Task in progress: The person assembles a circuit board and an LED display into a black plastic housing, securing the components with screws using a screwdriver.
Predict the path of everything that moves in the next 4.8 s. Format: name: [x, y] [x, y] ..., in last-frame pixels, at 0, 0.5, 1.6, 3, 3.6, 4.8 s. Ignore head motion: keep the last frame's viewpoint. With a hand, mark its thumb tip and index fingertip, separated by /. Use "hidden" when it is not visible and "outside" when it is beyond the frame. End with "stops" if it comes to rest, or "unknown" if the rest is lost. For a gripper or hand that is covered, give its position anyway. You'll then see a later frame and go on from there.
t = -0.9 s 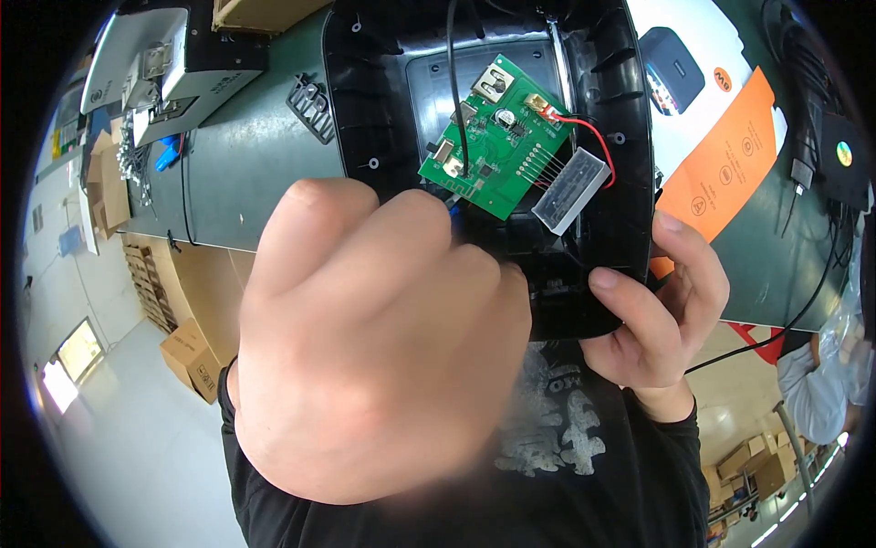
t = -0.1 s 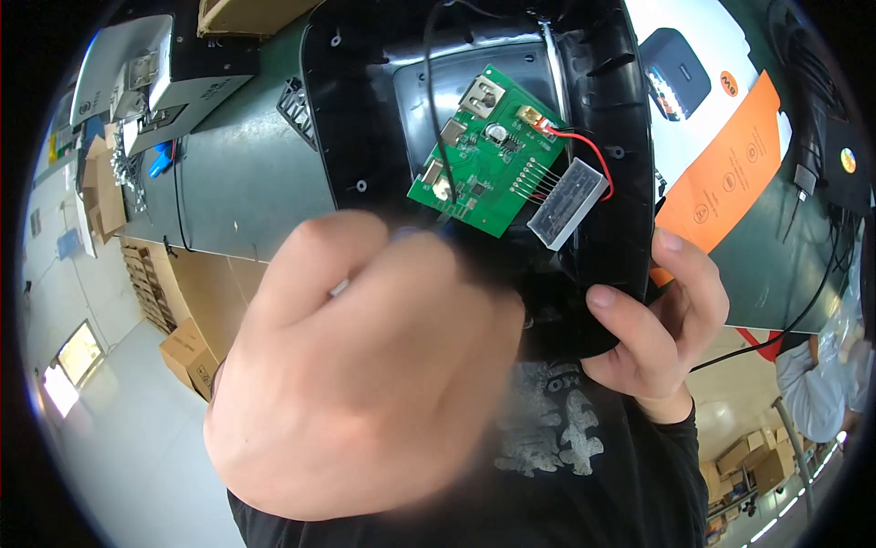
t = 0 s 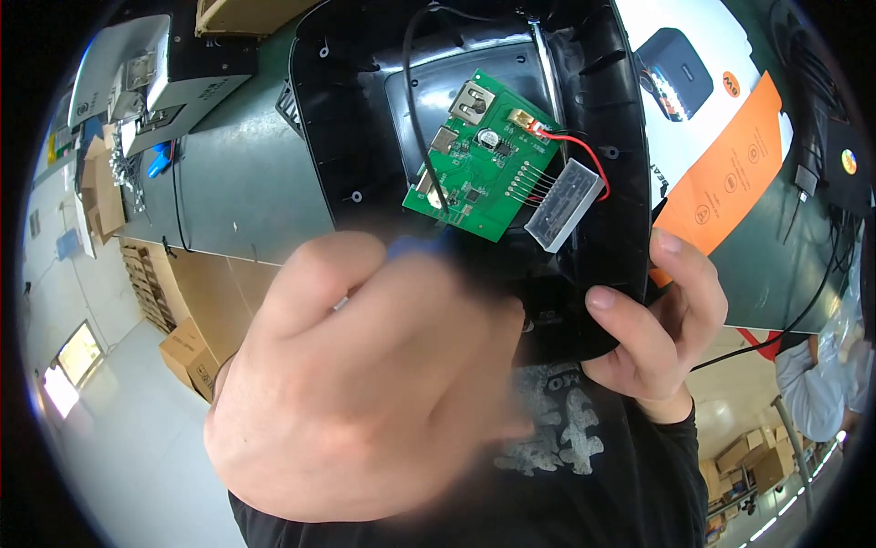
black plastic housing with circuit board and blue battery: [476, 164] [492, 173] [505, 180] [532, 189] [540, 188] [525, 185]
left hand: [476, 378]/[492, 313] [476, 353]/[500, 312] [503, 353]/[520, 322] [456, 380]/[446, 378] [452, 379]/[447, 380] [464, 364]/[446, 364]
right hand: [583, 302]/[589, 291] [586, 299]/[594, 290] [577, 327]/[596, 289] [531, 410]/[574, 328] [521, 409]/[566, 302] [549, 377]/[591, 316]

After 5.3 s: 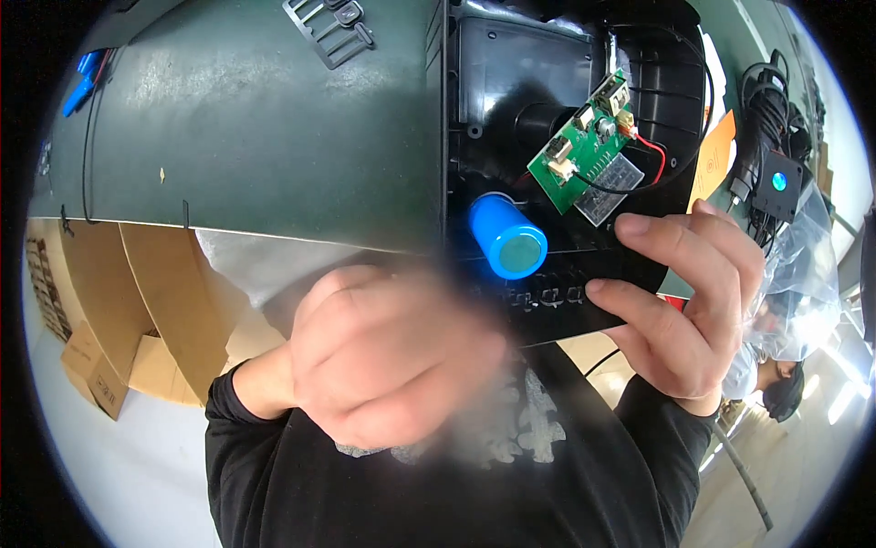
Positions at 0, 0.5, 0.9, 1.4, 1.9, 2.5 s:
black plastic housing with circuit board and blue battery: [564, 162] [567, 182] [565, 170] [580, 108] [598, 144] hidden
left hand: [459, 345]/[485, 349] [475, 376]/[485, 376] [467, 369]/[481, 370] [462, 271]/[503, 277] [436, 269]/[467, 277] [573, 385]/[607, 410]
right hand: [591, 332]/[614, 285] [592, 339]/[596, 297] [563, 340]/[590, 289] [584, 313]/[587, 293] [588, 343]/[593, 324] [799, 448]/[809, 447]

